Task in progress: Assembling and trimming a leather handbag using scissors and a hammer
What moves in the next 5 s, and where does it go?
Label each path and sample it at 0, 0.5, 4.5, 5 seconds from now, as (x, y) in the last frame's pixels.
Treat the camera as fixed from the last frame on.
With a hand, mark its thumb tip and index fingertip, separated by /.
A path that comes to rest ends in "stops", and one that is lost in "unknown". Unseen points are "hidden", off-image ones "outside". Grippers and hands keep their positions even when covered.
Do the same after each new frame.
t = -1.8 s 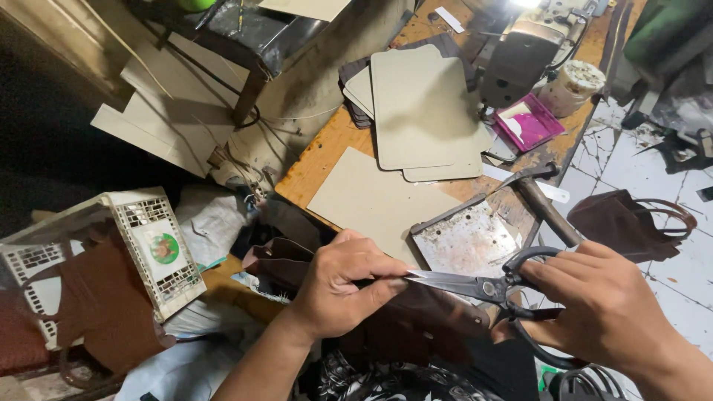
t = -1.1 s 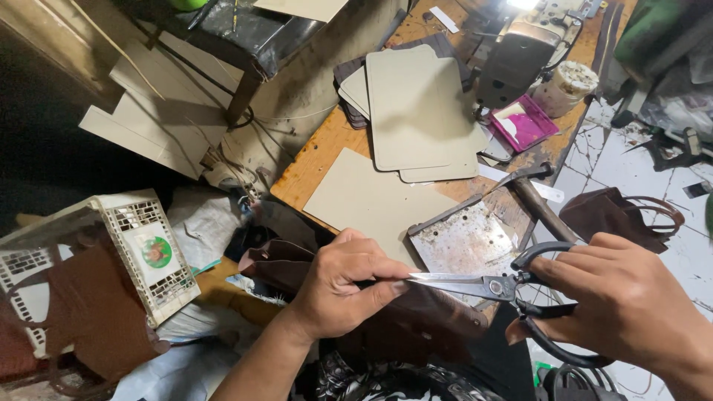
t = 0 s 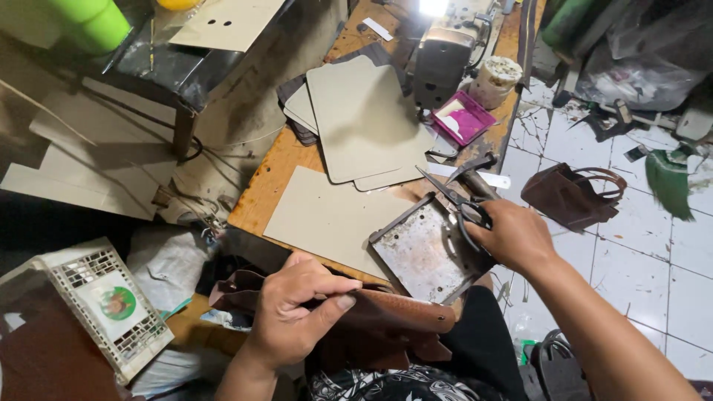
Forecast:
black-handled metal scissors: (462, 207) (448, 199) (439, 205) (439, 205)
brown croc-embossed leather handbag body: (362, 329) (365, 334) (490, 295) (509, 291)
left hand: (351, 301)/(357, 290) (352, 307)/(356, 293) (339, 245)/(340, 233) (356, 254)/(358, 236)
right hand: (470, 226)/(484, 226) (456, 226)/(468, 204) unknown

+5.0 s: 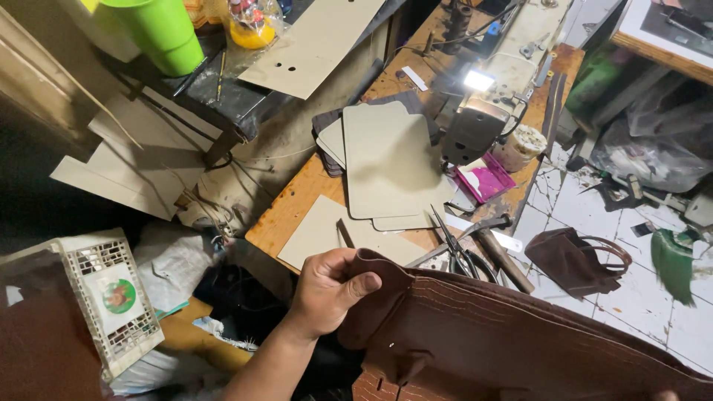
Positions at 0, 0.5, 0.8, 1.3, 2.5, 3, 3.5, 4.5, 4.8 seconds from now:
black-handled metal scissors: (456, 247) (456, 247) (456, 247) (456, 247) (456, 247) (456, 247) (453, 249) (484, 326) (485, 330)
brown croc-embossed leather handbag body: (518, 343) (521, 332) (522, 333) (518, 329) (465, 360) (301, 336) (295, 337) (430, 335) (433, 336)
left hand: (376, 284)/(379, 266) (376, 263)/(376, 248) (369, 259)/(377, 245) (369, 253)/(371, 237) (281, 258)/(288, 238) unknown

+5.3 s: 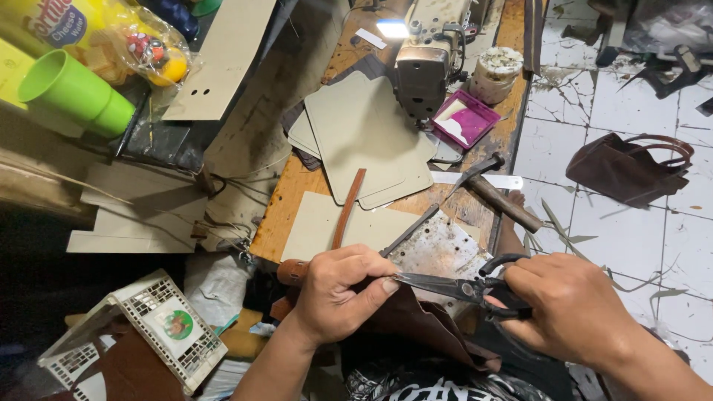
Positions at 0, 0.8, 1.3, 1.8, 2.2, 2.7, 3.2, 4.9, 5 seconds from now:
black-handled metal scissors: (475, 290) (478, 291) (457, 254) (465, 238) stops
brown croc-embossed leather handbag body: (398, 320) (404, 316) (409, 310) (400, 316) (392, 316) (384, 321) (378, 321) (541, 372) (589, 386)
left hand: (390, 284)/(398, 277) (393, 283)/(398, 278) (383, 269)/(387, 262) (376, 277)/(381, 264) (365, 283)/(366, 259) (348, 272)/(365, 257) (350, 265)/(365, 262) (414, 341)/(432, 295) (447, 338)/(464, 298)
right hand: (498, 299)/(522, 297) (508, 288)/(527, 295) (475, 281)/(487, 261) (427, 301)/(416, 295) (415, 298)/(414, 289) (404, 296)/(391, 276) (384, 284)/(373, 279) outside outside

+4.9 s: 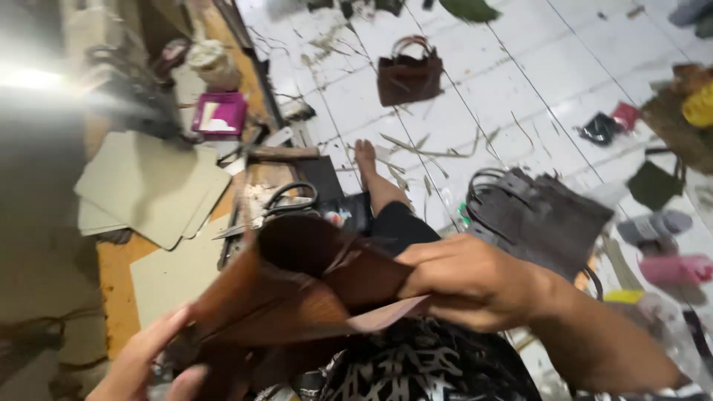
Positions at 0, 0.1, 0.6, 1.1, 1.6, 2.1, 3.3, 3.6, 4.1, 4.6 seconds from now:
brown croc-embossed leather handbag body: (295, 299) (336, 279) (384, 255) (368, 279) (377, 275) (372, 278) (372, 277) (375, 277) (538, 171) (568, 149)
left hand: (220, 354)/(203, 306) (241, 329)/(229, 287) (303, 290)/(302, 259) (335, 251)/(346, 216) (330, 263)/(322, 244) (330, 279)/(322, 222) (317, 257)/(316, 241) (314, 269)/(313, 239) (255, 278)/(256, 246) (217, 303)/(222, 275)
right hand: (420, 310)/(408, 307) (448, 297)/(441, 294) (462, 277)/(461, 277) (468, 299)/(460, 298) (452, 279)/(439, 278) (451, 276)/(435, 274) (454, 269)/(436, 264) (467, 273)/(445, 265) (612, 184)/(611, 177) (615, 155)/(612, 157)

